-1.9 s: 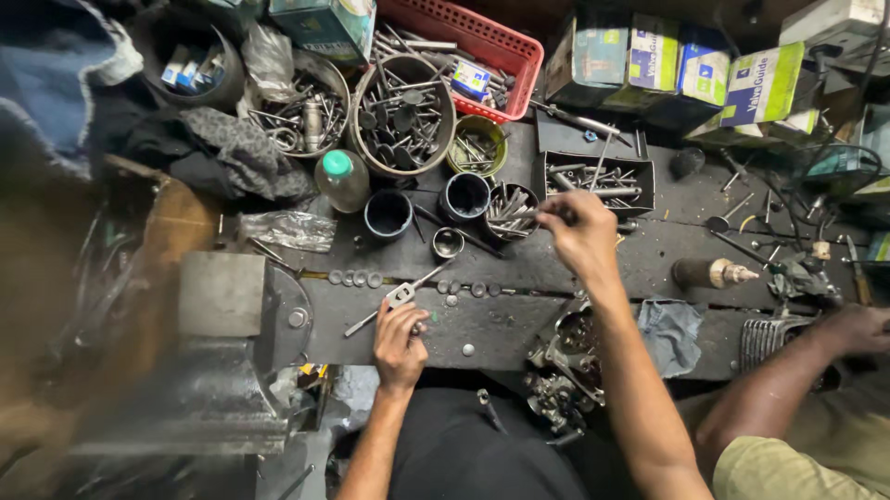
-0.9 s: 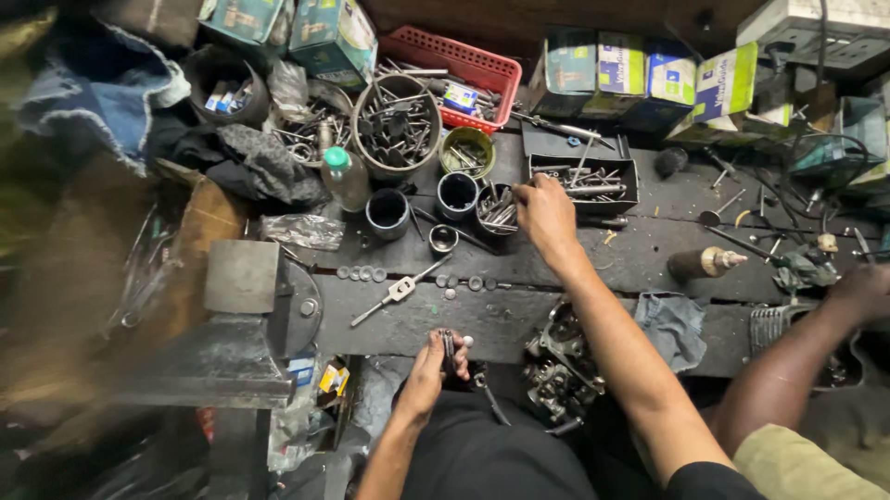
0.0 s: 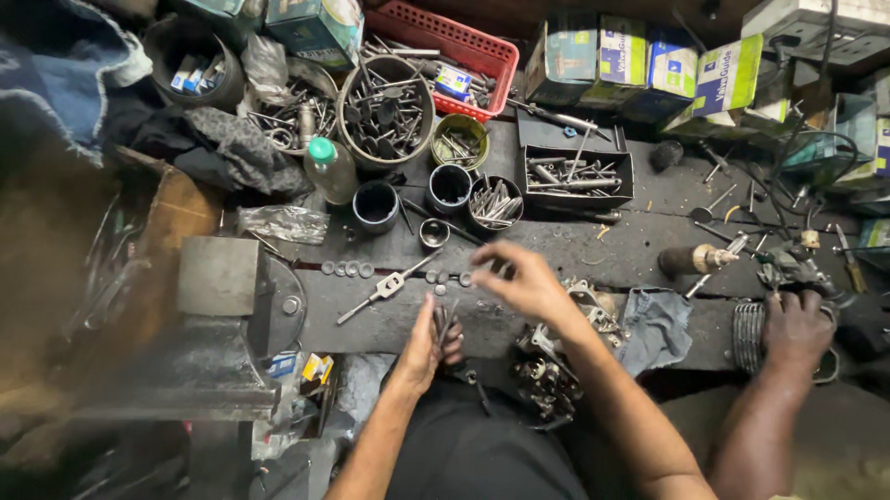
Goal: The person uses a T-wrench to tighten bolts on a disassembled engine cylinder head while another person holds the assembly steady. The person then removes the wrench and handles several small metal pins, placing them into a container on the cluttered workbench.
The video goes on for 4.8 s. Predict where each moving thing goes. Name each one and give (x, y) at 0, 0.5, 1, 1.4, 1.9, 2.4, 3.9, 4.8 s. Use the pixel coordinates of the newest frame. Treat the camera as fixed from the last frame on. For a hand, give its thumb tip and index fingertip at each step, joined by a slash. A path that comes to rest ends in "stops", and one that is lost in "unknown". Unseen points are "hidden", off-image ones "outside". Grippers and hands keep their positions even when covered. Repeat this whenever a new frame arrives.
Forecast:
bunch of metal pins: (445, 325) (429, 323) (411, 292) (440, 310) (417, 308) (421, 292) (402, 323) (412, 338)
left hand: (424, 298)/(447, 325) (423, 299)/(434, 329) (401, 268)/(420, 294) (436, 279)/(450, 312) (417, 281)/(425, 315) (416, 258)/(444, 286) (401, 297)/(413, 320) (410, 311)/(424, 338)
right hand: (482, 272)/(482, 256) (517, 214)/(520, 199) (544, 218)/(549, 206) (497, 247)/(497, 226) (528, 210)/(531, 200) (507, 258)/(510, 252) (519, 197)/(526, 197) (496, 197)/(501, 180)

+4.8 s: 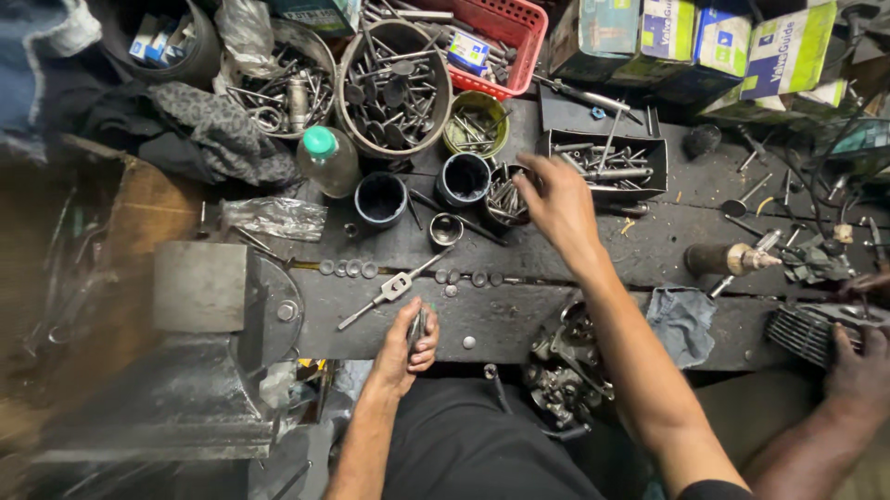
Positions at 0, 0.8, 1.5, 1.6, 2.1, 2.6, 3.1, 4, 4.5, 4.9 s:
bunch of metal pins: (416, 329) (453, 313) (471, 326) (473, 326) (470, 326) (446, 335) (443, 340) (459, 321) stops
left hand: (414, 301)/(429, 328) (412, 275)/(477, 275) (455, 296)/(498, 280) (471, 309)/(498, 279) (481, 332)/(496, 280) (448, 318)/(467, 297) (444, 321)/(463, 304) (484, 321)/(491, 296) (486, 318)/(487, 293) (483, 322)/(482, 292)
right hand: (512, 182)/(518, 162) (504, 267)/(503, 261) (529, 260)/(520, 259) (528, 262)/(518, 262) (539, 258)/(528, 258) (553, 198)/(548, 187) (550, 194)/(555, 191) (508, 298)/(498, 287) (505, 298)/(494, 292) (529, 263)/(536, 236)

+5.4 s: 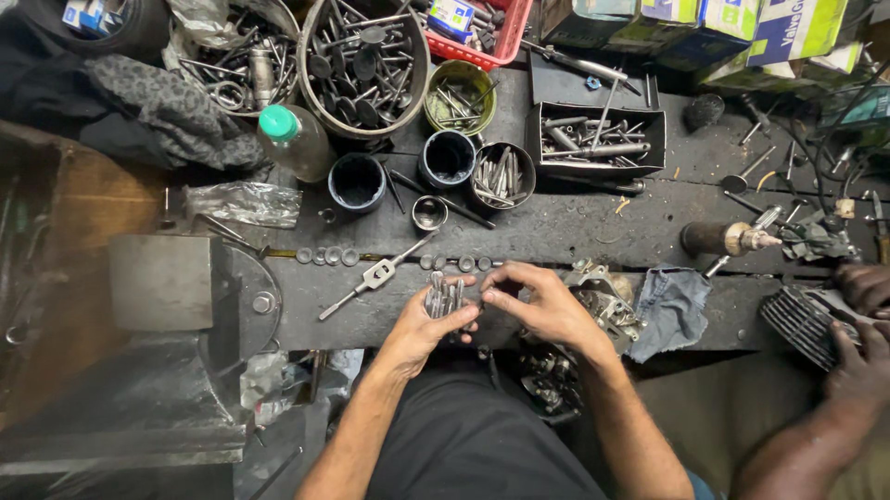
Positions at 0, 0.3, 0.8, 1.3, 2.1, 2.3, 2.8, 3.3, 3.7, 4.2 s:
bunch of metal pins: (444, 299) (444, 292) (455, 258) (521, 165) stops
single metal pin: (480, 300) (490, 294) (506, 285) (527, 304) (664, 277) (702, 293) (694, 312) (688, 324) (792, 280) hidden
silver T-handle tap wrench: (378, 274) (378, 274) (378, 274) (378, 274) (386, 269) (385, 265) (503, 290) (530, 326) (521, 307) (512, 291)
blue-gray rag: (670, 311) (670, 311) (670, 311) (670, 311) (670, 311) (670, 311) (639, 296) (664, 296) (811, 194) (811, 194)
engine cylinder head: (584, 331) (584, 331) (584, 331) (584, 331) (584, 331) (584, 331) (584, 331) (584, 331) (562, 296) (541, 280)
left hand: (473, 312)/(473, 281) (476, 302)/(477, 276) (486, 258)/(488, 247) (546, 169)/(532, 151) (385, 269)/(375, 245) (377, 267)/(372, 250) (497, 307)/(482, 278) (503, 371)/(523, 267) (492, 333)/(521, 256) (486, 319)/(523, 259)
right hand: (488, 297)/(487, 285) (549, 246)/(549, 238) (521, 278)/(518, 271) (554, 299)/(548, 293) (670, 285)/(676, 262) (697, 296)/(694, 289) (617, 322)/(623, 316) (684, 306)/(680, 314) (790, 264)/(773, 254) (558, 298)/(545, 295)

